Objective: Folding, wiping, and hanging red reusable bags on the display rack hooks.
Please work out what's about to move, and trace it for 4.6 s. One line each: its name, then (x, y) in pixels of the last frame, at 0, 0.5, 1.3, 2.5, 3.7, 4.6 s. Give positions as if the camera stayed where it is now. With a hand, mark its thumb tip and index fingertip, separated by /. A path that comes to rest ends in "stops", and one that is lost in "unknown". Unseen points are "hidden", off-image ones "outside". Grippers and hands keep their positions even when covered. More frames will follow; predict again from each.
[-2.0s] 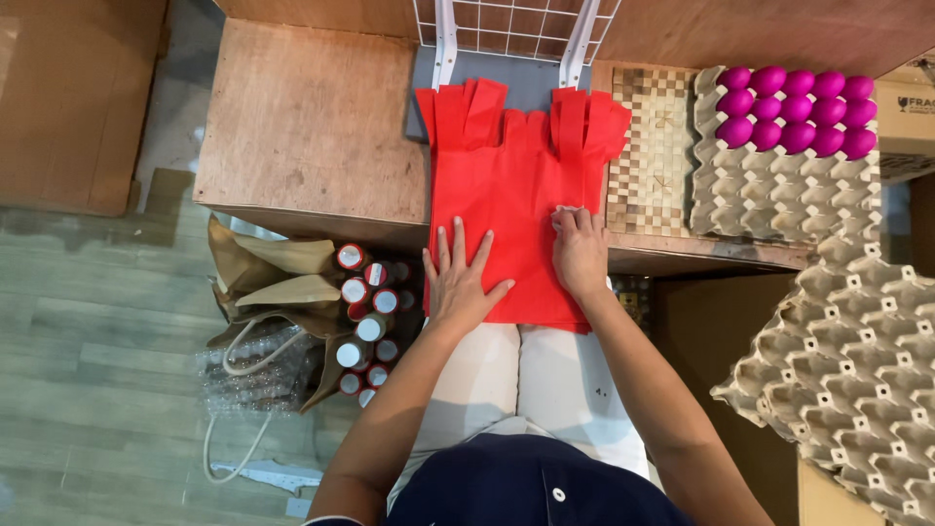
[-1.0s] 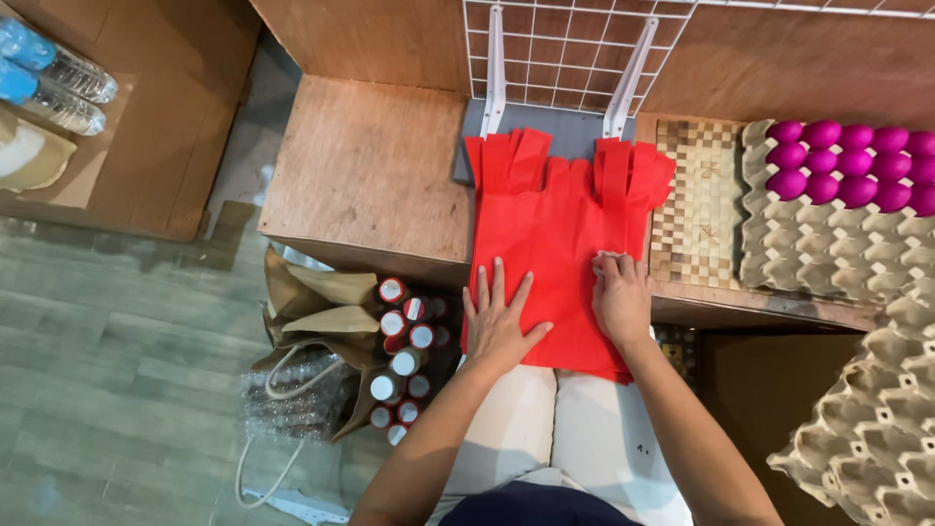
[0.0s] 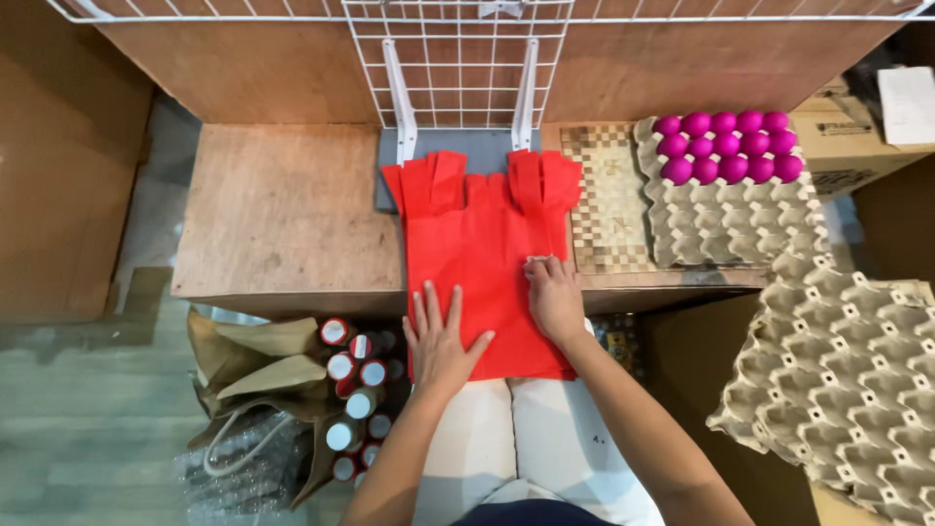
small white wiping cloth: (536, 262) (538, 259) (481, 306) (413, 294) (502, 286) (553, 145)
left hand: (493, 341)/(460, 297) (483, 335)/(442, 299) (423, 327)/(403, 313) (429, 340)/(408, 309) (427, 333)/(410, 309) (514, 383)/(504, 337)
right hand: (536, 288)/(530, 275) (535, 290)/(530, 276) (487, 331)/(476, 326) (419, 324)/(413, 317) (519, 314)/(505, 307) (553, 181)/(540, 158)

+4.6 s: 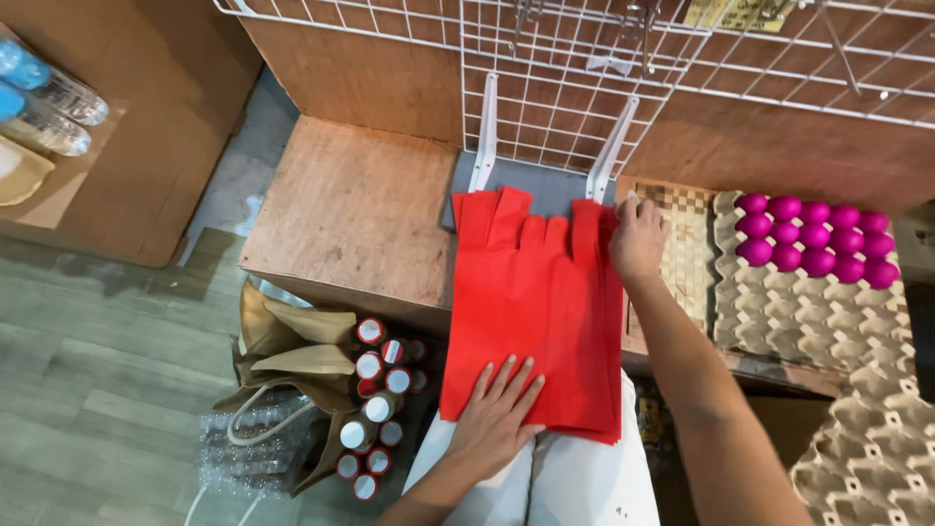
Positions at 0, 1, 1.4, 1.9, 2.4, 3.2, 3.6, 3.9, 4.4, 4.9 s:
red reusable bag: (536, 321) (537, 320) (577, 255) (547, 358) (537, 348) (525, 350) (512, 357) (513, 356) (508, 368) (507, 364)
small white wiping cloth: (631, 203) (672, 335) (719, 307) (461, 363) (459, 327) (444, 349) (436, 360) (429, 369) (496, 298) (618, 323)
left hand: (545, 434)/(544, 384) (527, 415)/(550, 374) (501, 315)/(498, 306) (476, 396)/(468, 379) (453, 381)/(462, 375) (452, 390)/(445, 371) (458, 400)/(444, 378) (444, 394)/(443, 377) (456, 405)/(444, 384) (445, 394)/(445, 382)
right hand: (623, 238)/(614, 213) (671, 337)/(665, 326) (734, 314)/(744, 303) (481, 379)/(469, 379) (471, 353)/(458, 335) (645, 383)/(633, 371) (594, 332)/(587, 317) (448, 387)/(432, 376) (506, 325)/(504, 339) (624, 345)/(614, 330)

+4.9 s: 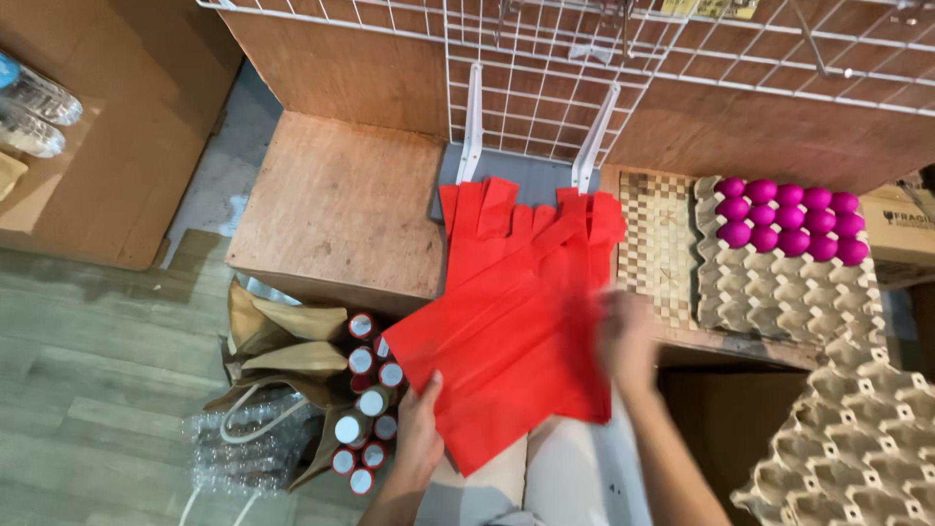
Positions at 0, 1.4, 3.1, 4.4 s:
red reusable bag: (500, 351) (360, 183) (371, 236) (371, 236)
small white wiping cloth: (606, 307) (456, 271) (480, 337) (547, 224)
left hand: (439, 381)/(438, 371) (289, 245)/(305, 229) (503, 418)/(503, 389) (496, 401)/(498, 400)
right hand: (612, 328)/(602, 314) (431, 242)/(445, 265) (497, 359)/(481, 342) (542, 252)/(530, 250)

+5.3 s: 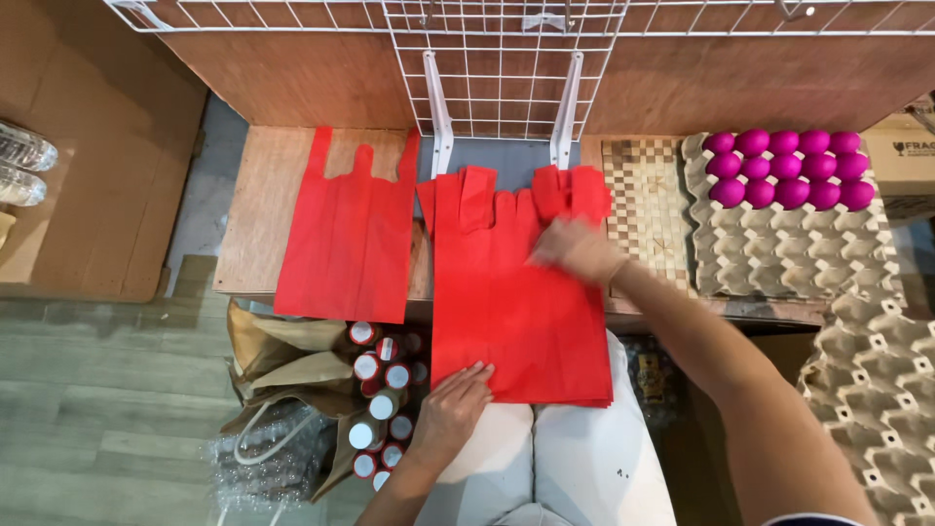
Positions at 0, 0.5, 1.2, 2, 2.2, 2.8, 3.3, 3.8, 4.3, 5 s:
red reusable bag: (519, 297) (519, 297) (518, 291) (526, 325) (522, 335) (519, 335) (513, 329) (519, 331) (519, 429) (264, 135)
small white wiping cloth: (544, 253) (530, 378) (654, 300) (475, 327) (508, 285) (492, 348) (510, 353) (628, 282) (632, 317) (450, 305)
left hand: (491, 400)/(492, 387) (484, 404)/(487, 387) (507, 355)/(516, 334) (457, 374)/(445, 355) (460, 376)/(447, 354) (459, 385)/(441, 363) (458, 388)/(431, 362) (464, 352)/(444, 327) (492, 399)/(540, 327) (83, 182)/(118, 162)
right hand: (537, 264)/(537, 262) (530, 393)/(531, 391) (655, 316)/(655, 311) (495, 351)/(479, 343) (531, 324)/(520, 309) (522, 369)/(498, 349) (540, 393)/(520, 372) (643, 309)/(623, 296) (589, 387)/(559, 350) (420, 175)/(380, 164)

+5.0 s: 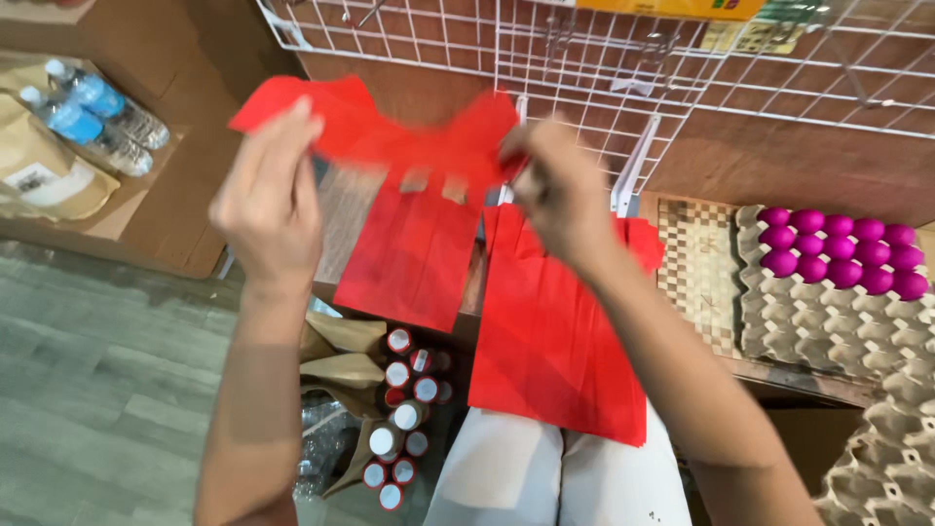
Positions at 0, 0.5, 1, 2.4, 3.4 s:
red reusable bag: (402, 139) (414, 224) (408, 247) stops
small white wiping cloth: (515, 315) (451, 310) (610, 270) (565, 335) (587, 302)
left hand: (298, 144)/(327, 134) (358, 287)/(365, 267) (476, 362)/(462, 349) (537, 417)/(529, 370) (552, 432)/(540, 375)
right hand: (530, 188)/(505, 172) (449, 320)/(438, 302) (586, 283)/(601, 263) (541, 366)/(556, 339) (585, 334)/(564, 314)

